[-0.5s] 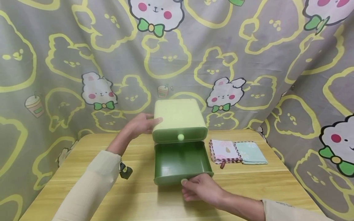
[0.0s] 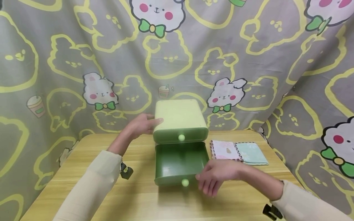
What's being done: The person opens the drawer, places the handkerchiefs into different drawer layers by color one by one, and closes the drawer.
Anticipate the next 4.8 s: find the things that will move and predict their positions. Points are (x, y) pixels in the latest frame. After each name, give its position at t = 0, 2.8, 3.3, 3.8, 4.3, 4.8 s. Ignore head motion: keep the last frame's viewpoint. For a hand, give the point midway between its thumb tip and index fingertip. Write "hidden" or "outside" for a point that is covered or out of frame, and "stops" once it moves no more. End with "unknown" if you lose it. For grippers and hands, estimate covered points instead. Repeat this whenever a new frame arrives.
mint green folded handkerchief: (252, 153) (252, 153) (250, 155) (251, 152) (247, 145) (235, 145)

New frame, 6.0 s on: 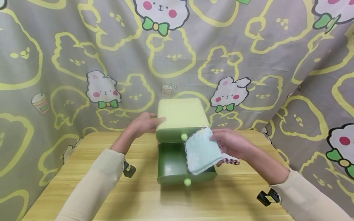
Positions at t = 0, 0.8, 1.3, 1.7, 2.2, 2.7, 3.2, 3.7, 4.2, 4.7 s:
green plastic drawer with round knob: (184, 168) (184, 168) (184, 168) (184, 168) (184, 168) (184, 168) (184, 168) (184, 168) (184, 168) (187, 176)
mint green folded handkerchief: (203, 151) (194, 156) (190, 159) (186, 160) (185, 159) (186, 159) (186, 156) stops
right hand: (207, 139) (199, 145) (197, 155) (194, 158) (194, 151) (197, 151) (196, 152) (189, 170) (188, 193) (186, 185)

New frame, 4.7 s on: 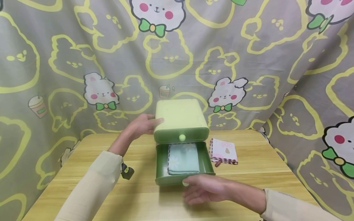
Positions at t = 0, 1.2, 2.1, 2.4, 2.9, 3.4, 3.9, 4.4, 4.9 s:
green plastic drawer with round knob: (184, 176) (182, 155) (181, 149) stops
right hand: (185, 186) (182, 161) (180, 152) (181, 158) (182, 163) (181, 163) (180, 165) (179, 164) (179, 162)

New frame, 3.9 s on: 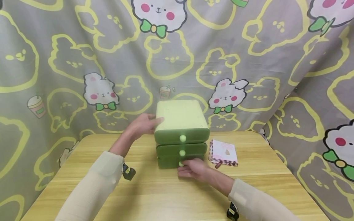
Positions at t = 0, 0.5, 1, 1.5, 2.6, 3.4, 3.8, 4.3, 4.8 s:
green plastic drawer with round knob: (180, 163) (179, 163) (179, 163) (179, 163) (180, 165) (181, 170) (182, 175) (183, 179) (183, 182)
right hand: (181, 166) (180, 165) (179, 163) (179, 165) (181, 170) (182, 178) (183, 187) (184, 196) (183, 203)

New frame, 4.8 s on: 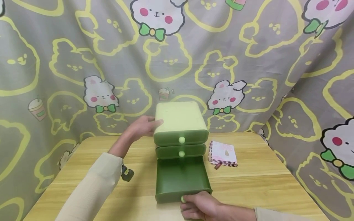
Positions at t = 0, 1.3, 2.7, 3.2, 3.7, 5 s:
right hand: (183, 204) (198, 156) (235, 144) (235, 149) (231, 155) (230, 150)

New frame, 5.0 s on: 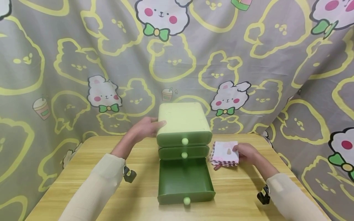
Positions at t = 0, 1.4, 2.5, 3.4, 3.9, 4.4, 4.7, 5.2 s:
pink handkerchief with checkered trim: (225, 153) (221, 165) (198, 168) (183, 175) stops
right hand: (234, 152) (224, 155) (204, 161) (190, 170) (193, 174) (195, 169) (194, 169) (186, 182)

